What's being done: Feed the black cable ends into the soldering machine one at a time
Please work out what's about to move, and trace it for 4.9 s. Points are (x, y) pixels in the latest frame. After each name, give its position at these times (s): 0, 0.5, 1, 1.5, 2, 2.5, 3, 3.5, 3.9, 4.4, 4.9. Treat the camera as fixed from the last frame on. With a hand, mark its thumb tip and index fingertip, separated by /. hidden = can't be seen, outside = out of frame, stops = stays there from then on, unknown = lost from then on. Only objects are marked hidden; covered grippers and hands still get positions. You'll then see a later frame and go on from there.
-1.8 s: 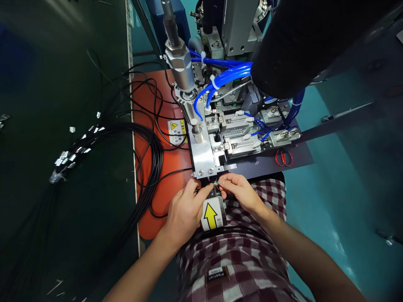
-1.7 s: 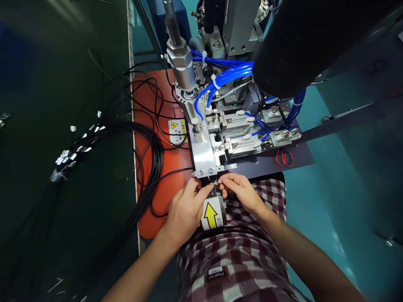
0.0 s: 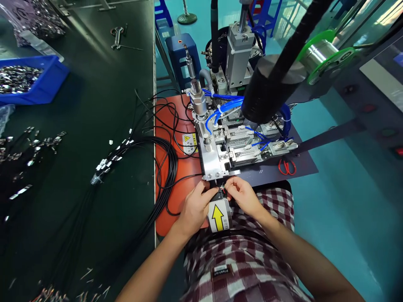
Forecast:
black cable with stripped end: (172, 214) (172, 215) (172, 215) (173, 215) (173, 215) (172, 215) (172, 215) (173, 214) (173, 214) (169, 210) (167, 200)
left hand: (211, 194)/(220, 189) (211, 195)/(220, 189) (210, 195)/(219, 188) (211, 204)/(222, 188) (211, 203)/(221, 188) (213, 200)/(221, 187) (213, 201)/(222, 187) (213, 202)/(222, 188) (213, 201)/(222, 187) (196, 218)/(192, 198) (195, 210)/(194, 190)

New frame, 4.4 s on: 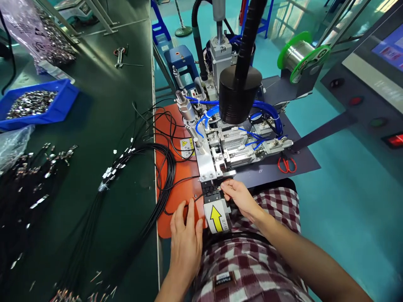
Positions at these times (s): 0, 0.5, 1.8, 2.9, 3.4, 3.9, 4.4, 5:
black cable with stripped end: (169, 213) (167, 203) (169, 204) (170, 185) stops
bundle of black cables: (166, 152) (166, 152) (166, 152) (166, 152) (147, 146) (133, 149) (148, 145) (145, 146)
left hand: (196, 220)/(191, 200) (194, 212)/(192, 192) (195, 214)/(196, 196) (189, 188)/(191, 172) (151, 209)/(156, 207) (152, 205)/(161, 206) (150, 212)/(152, 201) (156, 202)/(157, 199)
right hand: (221, 183)/(222, 190) (221, 183)/(222, 189) (222, 182)/(224, 191) (246, 196)/(243, 201) (251, 195)/(249, 201) (205, 230)/(204, 234) (168, 216)/(158, 210) (166, 212)/(160, 207)

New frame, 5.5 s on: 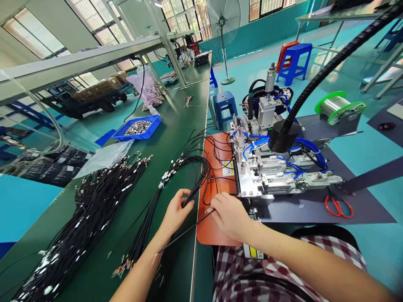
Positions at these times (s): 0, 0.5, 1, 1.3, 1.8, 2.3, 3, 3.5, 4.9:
black cable with stripped end: (204, 217) (218, 208) (195, 219) (203, 205) (206, 188) (210, 200) (229, 199) (221, 204) (220, 199)
left hand: (194, 201)/(194, 195) (200, 200)/(200, 200) (205, 203)/(201, 199) (199, 201)/(197, 198) (197, 202)/(198, 200) (211, 200)/(210, 200) (216, 214)/(211, 198) (254, 241)/(259, 233) (252, 217)/(256, 224)
right hand: (211, 209)/(213, 211) (208, 241)/(215, 232) (193, 238)/(184, 233) (210, 217)/(204, 211) (209, 198)/(208, 196) (212, 187)/(212, 184) (261, 221)/(265, 223) (260, 234)/(259, 229) (259, 213)/(263, 218)

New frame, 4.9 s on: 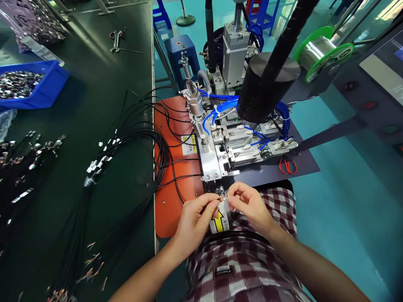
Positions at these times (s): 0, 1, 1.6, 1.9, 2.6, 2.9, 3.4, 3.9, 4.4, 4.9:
left hand: (217, 201)/(222, 207) (220, 204)/(224, 210) (221, 205)/(225, 209) (222, 206)/(228, 199) (219, 200)/(218, 204) (222, 206)/(224, 211) (226, 211)/(225, 207) (220, 203)/(220, 197) (222, 205)/(221, 205) (223, 206)/(221, 206)
right hand: (225, 197)/(230, 199) (233, 201)/(232, 202) (232, 200)/(233, 204) (231, 204)/(231, 208) (229, 205)/(230, 209) (231, 205)/(235, 211) (229, 205)/(231, 209) (223, 205)/(225, 210) (221, 207)/(224, 212) (228, 205)/(229, 210)

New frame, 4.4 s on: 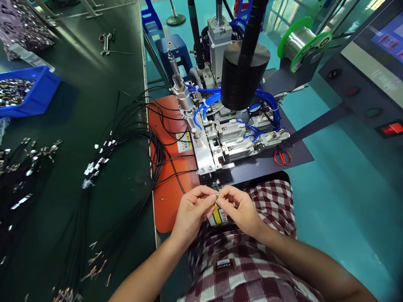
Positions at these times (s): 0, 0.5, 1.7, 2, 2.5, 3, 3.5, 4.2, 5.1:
left hand: (217, 196)/(217, 196) (218, 197)/(217, 197) (220, 200)/(218, 197) (224, 203)/(222, 203) (219, 196)/(215, 199) (218, 195)/(217, 194) (220, 197)/(217, 197) (217, 197)/(217, 194) (217, 195)/(218, 198)
right hand: (217, 198)/(220, 202) (223, 195)/(225, 200) (223, 196)/(224, 199) (225, 196)/(228, 201) (223, 196)/(225, 202) (221, 201)/(220, 205) (223, 202)/(222, 204) (216, 199)/(218, 205) (221, 198)/(222, 198)

